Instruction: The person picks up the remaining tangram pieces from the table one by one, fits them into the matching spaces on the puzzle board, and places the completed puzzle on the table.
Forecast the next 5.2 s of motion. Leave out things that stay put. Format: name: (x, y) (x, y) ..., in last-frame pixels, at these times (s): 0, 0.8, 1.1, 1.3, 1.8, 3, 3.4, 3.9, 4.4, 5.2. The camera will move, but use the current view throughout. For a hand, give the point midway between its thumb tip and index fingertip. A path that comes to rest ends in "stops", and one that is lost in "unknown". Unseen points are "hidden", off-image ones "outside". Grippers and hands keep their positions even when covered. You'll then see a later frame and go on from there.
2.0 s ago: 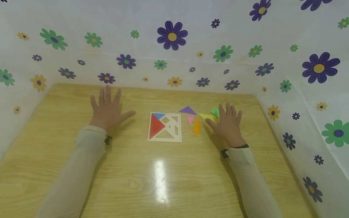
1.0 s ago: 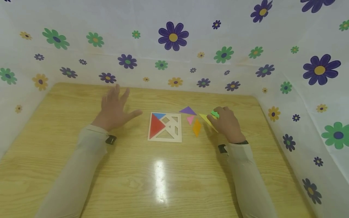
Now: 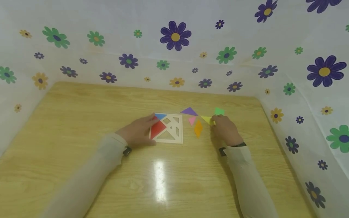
large yellow triangle piece: (208, 120) (208, 121) (209, 121) (210, 122) (210, 122) (208, 125) (208, 124) (206, 122) (204, 121) (200, 120)
right hand: (212, 123) (213, 124) (214, 123) (216, 122) (215, 125) (212, 127) (212, 122) (214, 123) (208, 119) (204, 120)

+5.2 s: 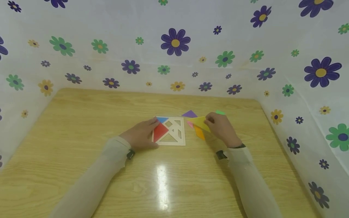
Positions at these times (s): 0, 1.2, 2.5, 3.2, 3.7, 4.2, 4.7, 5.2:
large yellow triangle piece: (201, 122) (200, 120) (189, 125) (172, 135) (170, 137) (168, 139) stops
right hand: (205, 122) (206, 119) (194, 123) (178, 130) (176, 133) (174, 134) stops

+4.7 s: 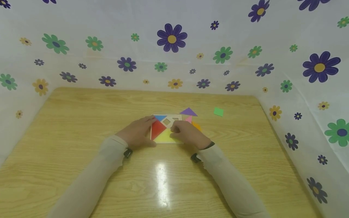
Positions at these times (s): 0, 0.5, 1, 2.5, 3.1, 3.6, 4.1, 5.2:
right hand: (172, 133) (172, 134) (192, 121) (197, 128) (197, 129) (197, 129) (197, 128) (197, 124)

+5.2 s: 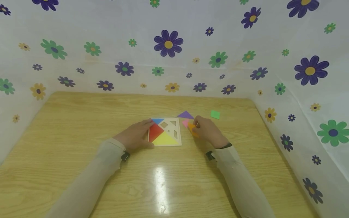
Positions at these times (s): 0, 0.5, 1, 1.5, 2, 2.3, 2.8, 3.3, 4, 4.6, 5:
orange parallelogram piece: (193, 128) (192, 127) (191, 123) (190, 122) (188, 123) (188, 125) (186, 126) (178, 126) (176, 130) (175, 134) (176, 135)
right hand: (194, 127) (193, 125) (192, 121) (192, 121) (191, 122) (191, 122) (189, 123) (182, 124) (178, 127) (177, 130) (178, 131)

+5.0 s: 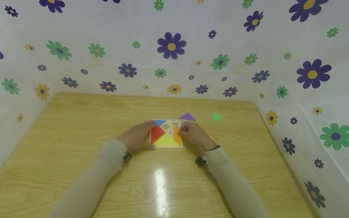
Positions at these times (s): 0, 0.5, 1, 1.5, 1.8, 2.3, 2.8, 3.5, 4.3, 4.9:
green square piece: (216, 117) (216, 117) (216, 117) (216, 117) (216, 117) (216, 116) (216, 116) (210, 123) (209, 125) (208, 126)
right hand: (180, 132) (180, 133) (179, 134) (180, 134) (195, 123) (212, 121) (211, 129) (207, 132) (212, 124) (211, 126)

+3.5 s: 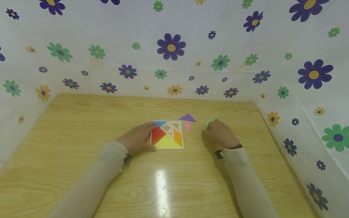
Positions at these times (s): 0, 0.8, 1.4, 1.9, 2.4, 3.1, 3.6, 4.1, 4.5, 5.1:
green square piece: (210, 124) (209, 126) (208, 127) (203, 129) (199, 130) (198, 131) (198, 133) stops
right hand: (208, 133) (212, 125) (211, 127) (205, 130) (203, 127) (201, 129) (201, 130) (200, 132) (200, 134) (200, 130)

